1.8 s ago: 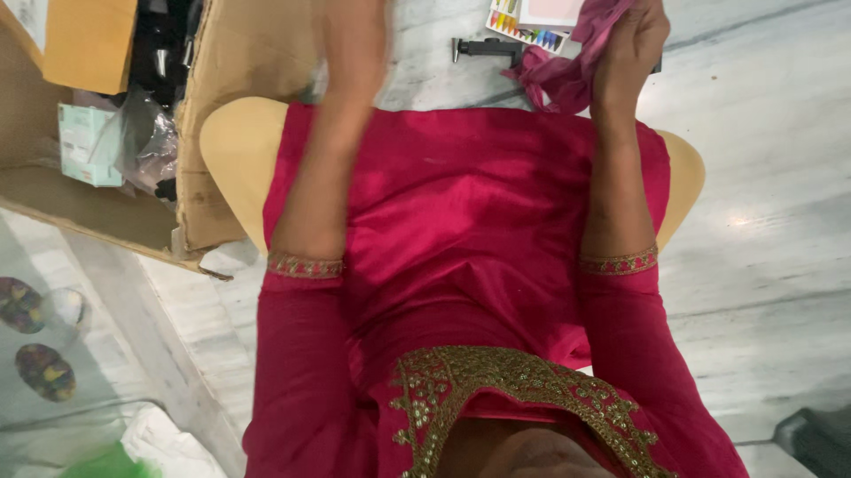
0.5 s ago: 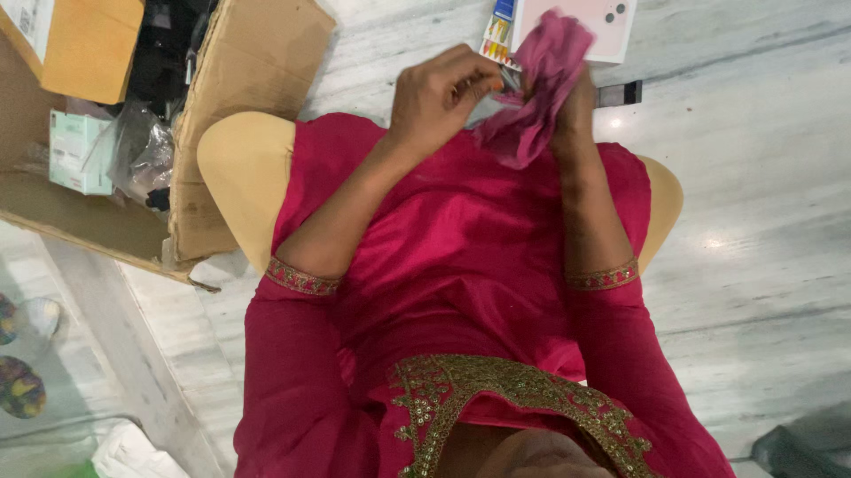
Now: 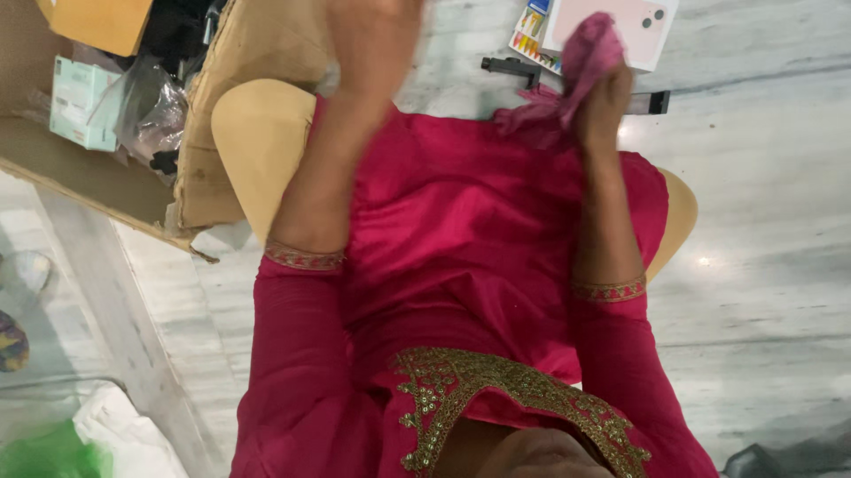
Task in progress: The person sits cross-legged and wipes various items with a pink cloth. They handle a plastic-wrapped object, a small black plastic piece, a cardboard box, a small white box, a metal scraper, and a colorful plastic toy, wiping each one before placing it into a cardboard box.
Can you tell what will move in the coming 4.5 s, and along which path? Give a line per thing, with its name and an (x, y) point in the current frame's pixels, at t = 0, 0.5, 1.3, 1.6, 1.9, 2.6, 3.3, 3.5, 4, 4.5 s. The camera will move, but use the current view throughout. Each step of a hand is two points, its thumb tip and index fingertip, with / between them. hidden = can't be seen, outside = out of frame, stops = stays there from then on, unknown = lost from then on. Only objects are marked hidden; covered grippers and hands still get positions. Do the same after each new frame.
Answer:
pink cloth: (574, 80) (655, 70) (612, 51) (562, 50) (593, 60) (534, 77) (574, 58) (514, 73) (546, 81) (513, 119)
black plastic phone clamp: (511, 68) (511, 68) (555, 49) (536, 82) (542, 63) (510, 59) (518, 103) (494, 84) (358, 26) outside
right hand: (615, 53)/(585, 69) (739, 36)/(735, 17) (632, 55)/(630, 28) (562, 53)/(574, 44) (623, 49)/(599, 41) (551, 64)/(548, 71) (597, 46)/(567, 38) (534, 69)/(531, 49) (581, 42)/(565, 51) (507, 103)/(508, 92)

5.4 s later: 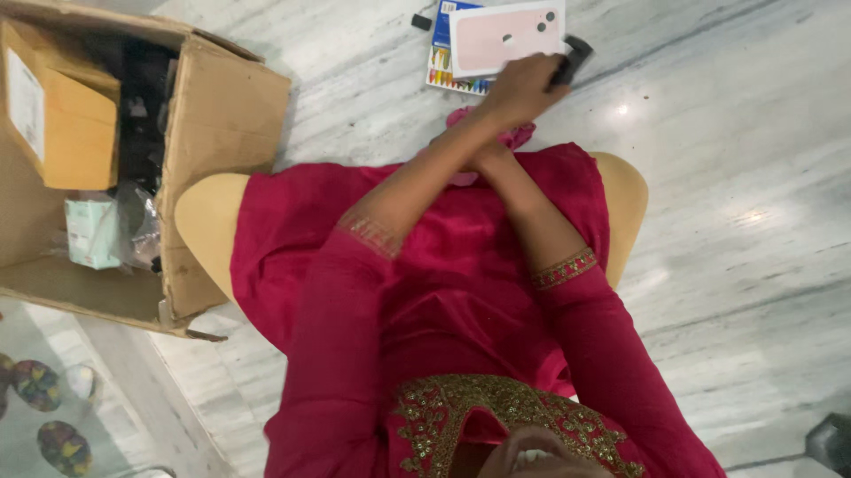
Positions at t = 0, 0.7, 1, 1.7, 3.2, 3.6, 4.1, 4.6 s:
pink cloth: (499, 137) (405, 134) (452, 96) (423, 174) (443, 97) (471, 100) (452, 124) (452, 139)
black plastic phone clamp: (569, 62) (391, 83) (403, 132) (374, 132) (390, 136) (385, 108) (358, 100) (374, 115)
left hand: (562, 86)/(556, 70) (408, 120)/(421, 98) (420, 127)/(441, 118) (404, 118)/(387, 80) (433, 132)/(427, 88) (409, 117)/(415, 87) (394, 111)/(392, 79) (396, 128)/(397, 93)
right hand: (445, 153)/(453, 151) (393, 135)/(393, 87) (450, 94)/(451, 52) (412, 145)/(403, 110) (430, 95)/(447, 86) (486, 52)/(472, 63) (469, 77)/(447, 47) (445, 109)/(439, 85)

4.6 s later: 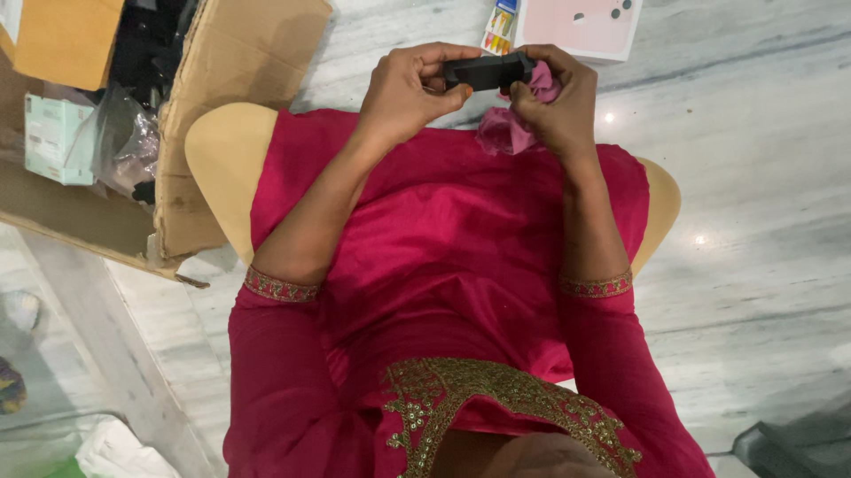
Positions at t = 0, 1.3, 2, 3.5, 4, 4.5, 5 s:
pink cloth: (516, 117) (493, 143) (477, 135) (481, 134) (492, 133) (493, 129) (502, 120)
black plastic phone clamp: (487, 72) (468, 68) (452, 68) (454, 60) (467, 64) (466, 59) (470, 56)
left hand: (466, 93)/(476, 54) (462, 66)/(458, 12) (437, 32)/(438, 21) (443, 39)/(436, 23) (454, 53)/(445, 36) (458, 60)/(443, 36) (464, 74)/(453, 39)
right hand: (518, 84)/(517, 56) (525, 61)/(492, 81) (482, 97)/(493, 88) (495, 85)/(486, 51) (492, 84)/(489, 66) (508, 64)/(505, 62) (544, 62)/(519, 66)

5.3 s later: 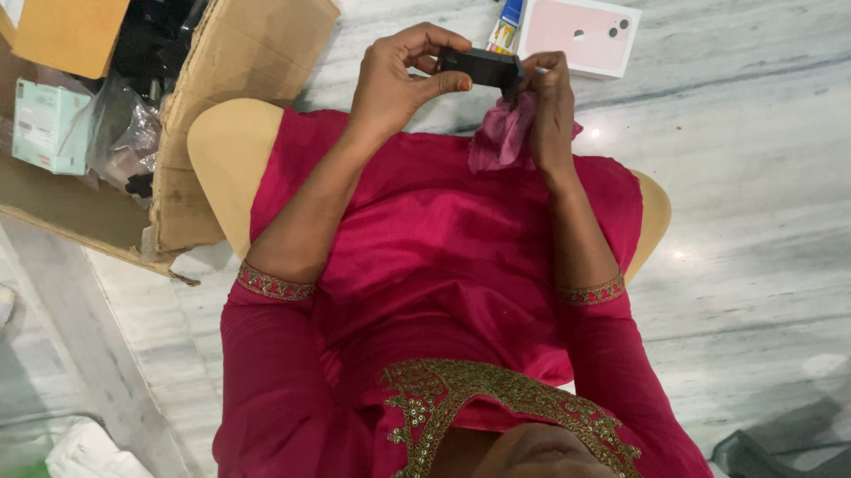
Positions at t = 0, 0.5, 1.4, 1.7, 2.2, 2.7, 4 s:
pink cloth: (505, 133) (504, 131) (492, 129) (554, 107) (636, 67) (631, 56) (520, 58)
white and pink iPhone box: (578, 37) (578, 37) (578, 37) (578, 37) (581, 27) (497, 38) (484, 48)
right hand: (547, 71)/(523, 83) (544, 75)/(529, 83) (560, 52)/(524, 81) (662, 40)/(613, 53) (722, 48)/(744, 25) (675, 37)/(717, 13) (557, 88)/(532, 40)

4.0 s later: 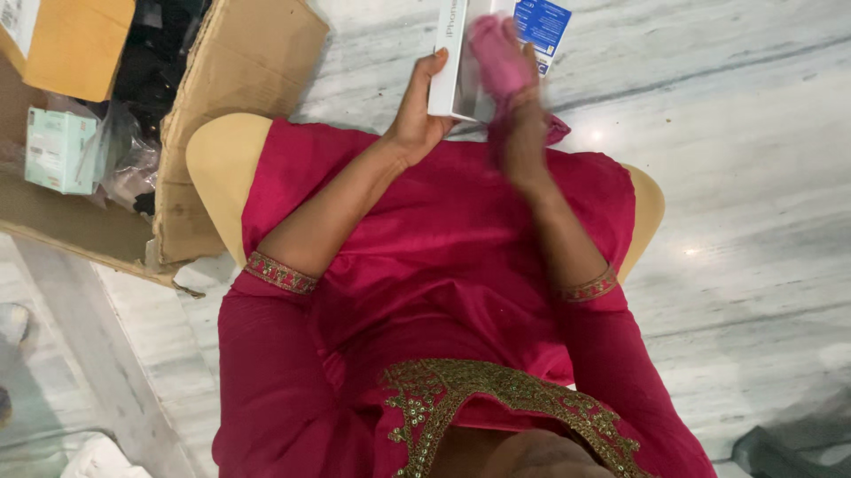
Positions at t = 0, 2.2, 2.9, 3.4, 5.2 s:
pink cloth: (503, 64) (636, 63) (630, 70) (546, 110) (558, 133)
white and pink iPhone box: (465, 56) (110, 138) stops
DOMS crayon pack: (541, 33) (541, 33) (509, 41) (472, 115) hidden
right hand: (539, 90)/(514, 46) (722, 38)/(700, 14) (718, 37)/(698, 19) (599, 65)/(585, 73) (490, 148)/(481, 148)

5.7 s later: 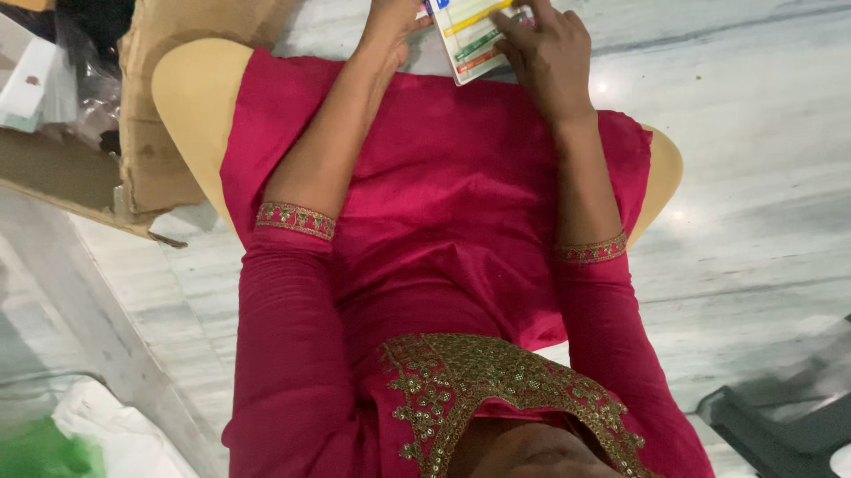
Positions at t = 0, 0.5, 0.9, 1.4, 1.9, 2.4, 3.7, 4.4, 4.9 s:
pink cloth: (553, 86) (531, 92) (532, 92) (539, 79) (536, 77) (595, 41) (634, 15) (681, 19) (677, 12)
DOMS crayon pack: (472, 27) (496, 14) (506, 14) (509, 4) outside outside outside outside outside
green crayon: (479, 45) (502, 27) (512, 26) hidden hidden hidden hidden hidden hidden
right hand: (512, 41)/(511, 20) (528, 11)/(523, 7) (532, 4)/(527, 12) (523, 20)/outside (527, 23)/outside outside outside outside/(735, 3) outside

